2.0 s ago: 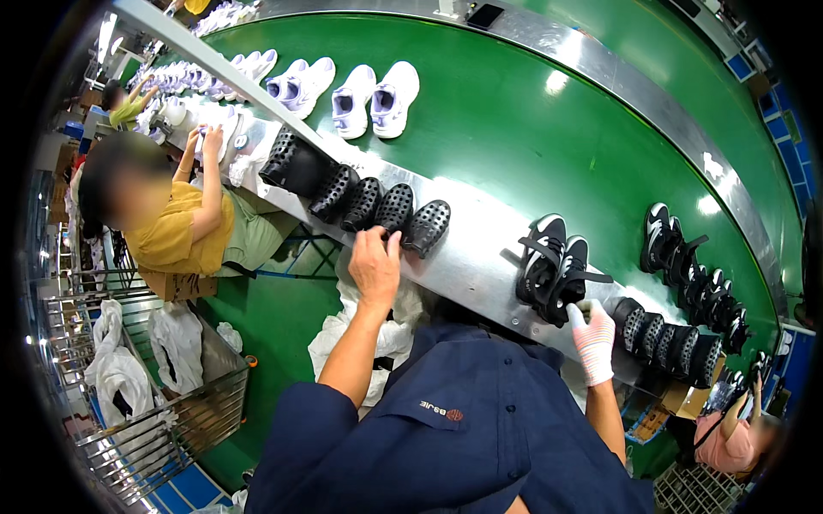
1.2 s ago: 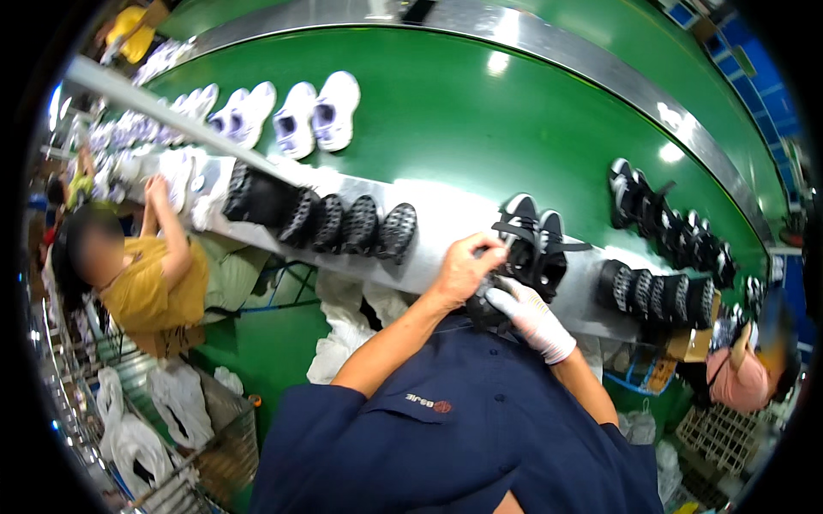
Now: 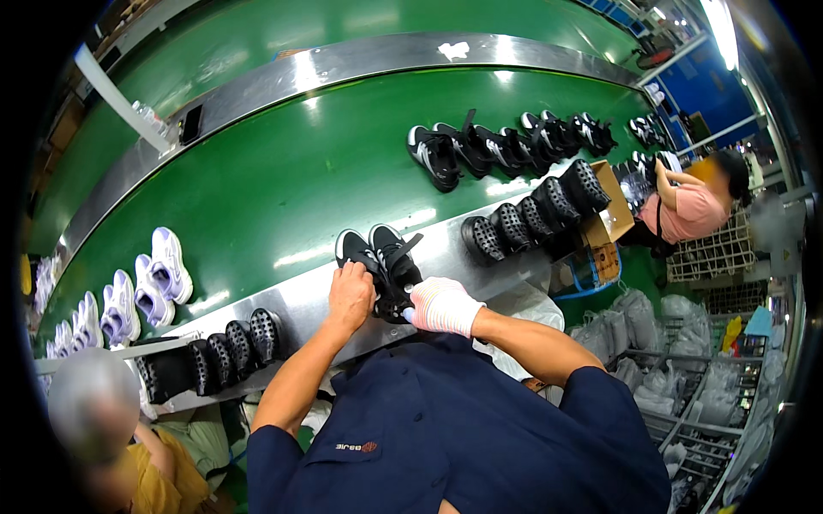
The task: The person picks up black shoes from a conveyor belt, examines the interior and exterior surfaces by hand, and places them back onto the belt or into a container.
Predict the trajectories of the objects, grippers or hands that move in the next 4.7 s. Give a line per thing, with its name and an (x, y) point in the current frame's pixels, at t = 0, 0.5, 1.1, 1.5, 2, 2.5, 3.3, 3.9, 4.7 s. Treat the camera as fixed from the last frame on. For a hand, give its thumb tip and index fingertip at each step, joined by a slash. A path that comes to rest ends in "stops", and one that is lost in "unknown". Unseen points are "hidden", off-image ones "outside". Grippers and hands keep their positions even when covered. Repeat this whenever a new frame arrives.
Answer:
black and gray sneaker: (358, 260) (347, 276) (349, 276) (347, 272) (353, 279) (346, 315) (347, 335) (320, 297) (317, 295)
left hand: (372, 287)/(367, 283) (361, 288)/(357, 283) (356, 298)/(343, 276) (358, 292)/(358, 284) (343, 310)/(333, 302) (326, 337)/(320, 303) (329, 338)/(338, 292) (332, 319)/(331, 329) (339, 316)/(333, 312)
right hand: (408, 312)/(426, 307) (376, 307)/(374, 303) (369, 298)/(382, 287) (371, 299)/(383, 287) (364, 311)/(379, 298) (369, 329)/(360, 318) (353, 330)/(360, 328) (349, 322)/(361, 306) (373, 302)/(382, 301)

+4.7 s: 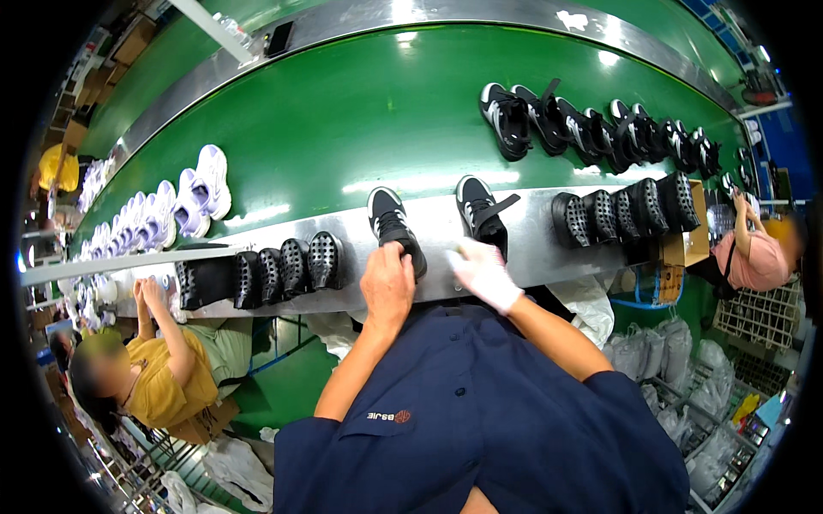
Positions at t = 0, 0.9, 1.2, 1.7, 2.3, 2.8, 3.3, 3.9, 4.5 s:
black and gray sneaker: (482, 216) (473, 216) (471, 216) (474, 228) (469, 229) (480, 222) (477, 218) (432, 220) (422, 202)
small yellowish cleaning eraser: hidden (477, 247) (485, 242) (485, 245) (485, 248) (512, 248) hidden hidden (402, 226)
left hand: (412, 258)/(407, 252) (470, 244)/(459, 251) (471, 249)/(457, 249) (466, 244)/(464, 251) (458, 246)/(461, 255) (474, 254)/(470, 245) (465, 255)/(472, 239) (433, 278)/(435, 256) (442, 270)/(438, 264)
right hand: (451, 251)/(460, 252) (472, 257)/(477, 234) (486, 245)/(483, 237) (468, 207)/(473, 215) (478, 243)/(478, 251) (497, 251)/(505, 247) (478, 250)/(491, 246) (453, 248)/(462, 222) (422, 241)/(400, 237)

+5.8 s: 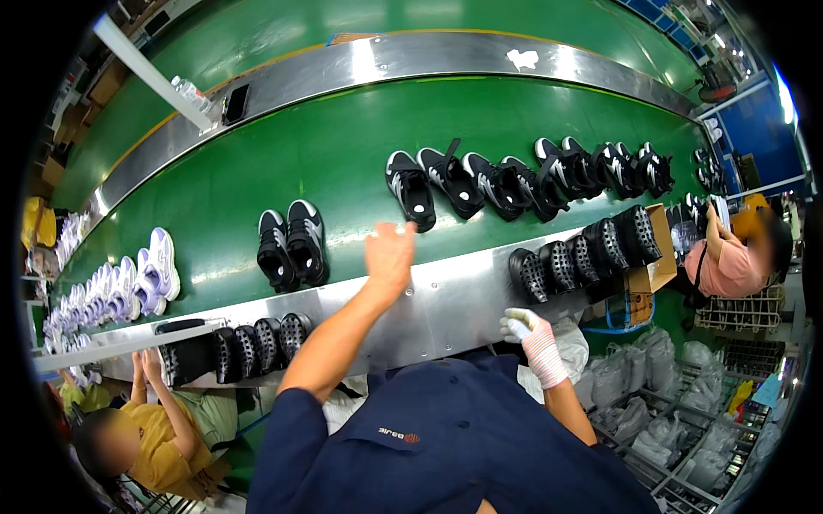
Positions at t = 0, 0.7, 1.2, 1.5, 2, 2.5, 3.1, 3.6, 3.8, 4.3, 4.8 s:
black and gray sneaker: (410, 189) (394, 217) (383, 285) (383, 291) (383, 291) (383, 291) (383, 291) (400, 292) (402, 285) stops
black and gray sneaker: (451, 181) (439, 221) (430, 285) (426, 277) (426, 277) (438, 269) (439, 273) (440, 282) stops
black perforated shoe insert: (557, 266) (557, 266) (561, 266) (560, 276) (457, 336) (452, 286) hidden hidden hidden hidden hidden
black perforated shoe insert: (269, 344) (269, 344) (269, 344) (269, 344) (269, 344) (269, 344) (269, 344) (269, 344) (274, 341) (366, 315) (428, 333)
left hand: (396, 247)/(399, 224) (449, 254)/(433, 245) (434, 337)/(433, 316) (504, 309)/(496, 277) (450, 302)/(440, 295) (439, 281)/(444, 268) (436, 311)/(418, 282) (402, 323)/(384, 306) (298, 359)/(285, 358) (363, 366)/(342, 352) (415, 304)/(409, 299)
right hand: (511, 322)/(506, 313) (567, 298)/(590, 285) (558, 288)/(572, 279) (559, 307)/(573, 295) (465, 346)/(480, 345) (445, 302)/(458, 293) (453, 290)/(459, 279) (459, 301)/(472, 284) (453, 315)/(461, 303) (362, 343)/(361, 328) (425, 356)/(450, 344)

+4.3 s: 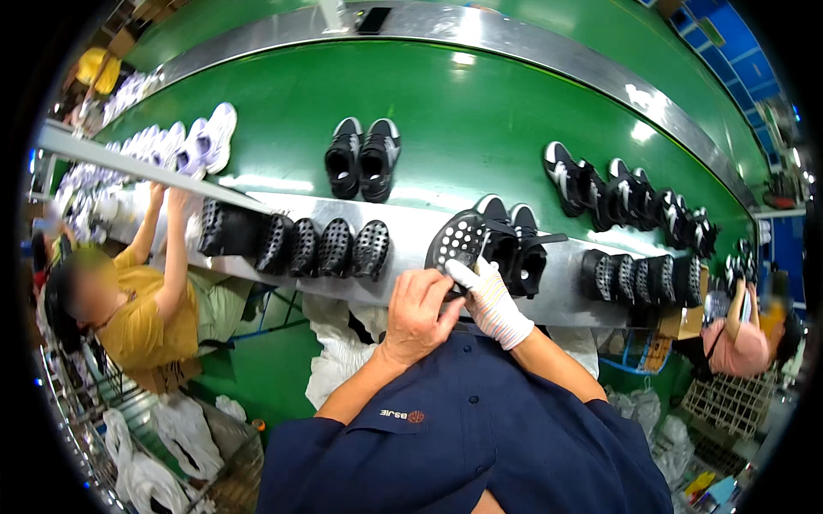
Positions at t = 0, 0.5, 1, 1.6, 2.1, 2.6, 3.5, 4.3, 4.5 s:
black and gray sneaker: (496, 231) (496, 231) (482, 227) (483, 235) (481, 238) (479, 245) (455, 240) (375, 159) (375, 159)
black and gray sneaker: (527, 249) (527, 249) (527, 249) (527, 249) (527, 249) (527, 249) (490, 244) (421, 158) (421, 158)
black and gray sneaker: (564, 177) (564, 177) (564, 177) (564, 177) (564, 177) (564, 177) (564, 177) (535, 171) (530, 196)
black and gray sneaker: (594, 193) (594, 193) (594, 193) (594, 193) (594, 193) (594, 193) (594, 193) (569, 189) (560, 210)
black perforated shoe insert: (458, 247) (500, 291) hidden hidden hidden hidden hidden hidden hidden
left hand: (447, 292)/(437, 269) (502, 257)/(496, 251) (493, 246)/(498, 240) (487, 245)/(487, 243) (484, 248)/(487, 241) (480, 263)/(481, 221) (495, 303)/(495, 276) (560, 222)/(569, 206) (541, 232)/(548, 228)
right hand: (454, 269)/(450, 258) (500, 308)/(521, 306) (499, 267)/(503, 264) (490, 270)/(500, 269) (488, 274)/(501, 261) (492, 273)/(510, 259) (508, 274)/(512, 266) (588, 220)/(592, 214) (556, 240)/(563, 237)

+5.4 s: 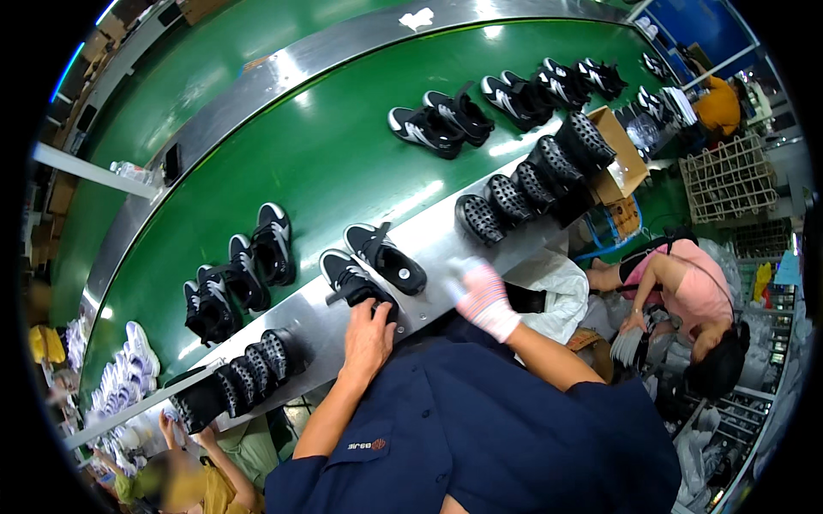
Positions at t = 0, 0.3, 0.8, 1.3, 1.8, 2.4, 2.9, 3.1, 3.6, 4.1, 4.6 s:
black and gray sneaker: (355, 283) (352, 279) (352, 279) (352, 279) (352, 279) (352, 279) (352, 279) (358, 281) (372, 263) stops
black and gray sneaker: (385, 257) (385, 257) (385, 257) (372, 243) (396, 235) (400, 239) (403, 238) (399, 246) stops
black perforated shoe insert: (509, 200) (511, 199) (459, 261) (410, 272) hidden hidden hidden hidden hidden hidden hidden
black perforated shoe insert: (259, 368) (259, 368) (259, 368) (259, 368) (259, 368) (259, 368) (259, 368) (259, 368) (266, 363) (344, 324) (404, 309)
left hand: (388, 319)/(386, 303) (411, 299)/(410, 293) (460, 245)/(441, 219) (396, 247)/(376, 235) (408, 242)/(404, 241) (404, 261)/(380, 223) (407, 287)/(384, 260) (385, 300)/(359, 293) (273, 380)/(260, 384) (345, 353)/(320, 341) (371, 284)/(370, 286)
right hand: (449, 283)/(449, 262) (515, 224)/(534, 209) (485, 282)/(495, 261) (435, 292)/(452, 282) (417, 267)/(420, 262) (417, 261)/(429, 242) (419, 254)/(427, 248) (417, 258)/(425, 249) (388, 304)/(399, 296) (340, 341)/(337, 339) (400, 327)/(420, 311)

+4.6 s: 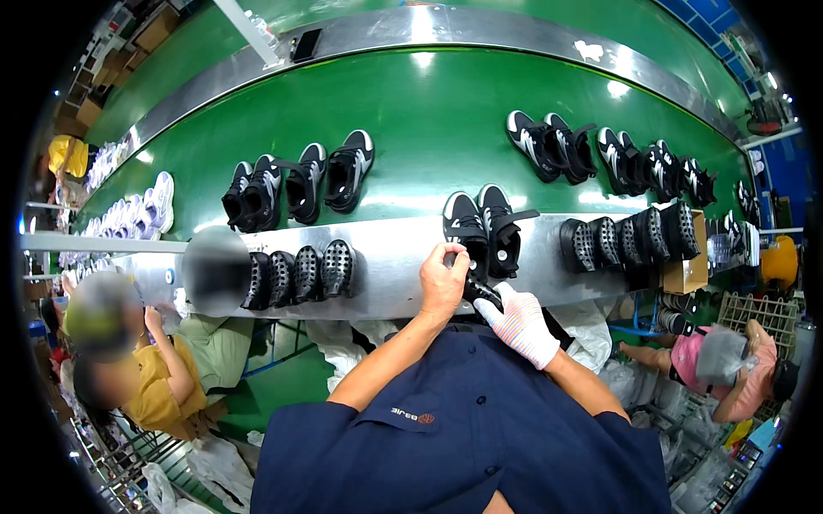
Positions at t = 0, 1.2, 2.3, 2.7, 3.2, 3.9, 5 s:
black and gray sneaker: (465, 229) (456, 233) (453, 235) (454, 238) (458, 267) (444, 292) (426, 237)
small yellowish cleaning eraser: hidden hidden hidden hidden (481, 274) (465, 281) hidden
left hand: (464, 251)/(461, 252) (453, 258)/(441, 222) (447, 267)/(445, 260) (443, 272)/(429, 250) (425, 286)/(432, 252) (420, 292)/(452, 254) (429, 267)/(427, 254)
right hand: (477, 303)/(496, 297) (469, 258)/(482, 246) (465, 266)/(473, 258) (460, 268)/(470, 262) (475, 298)/(465, 269) (459, 292)/(458, 284) (439, 266)/(453, 264)

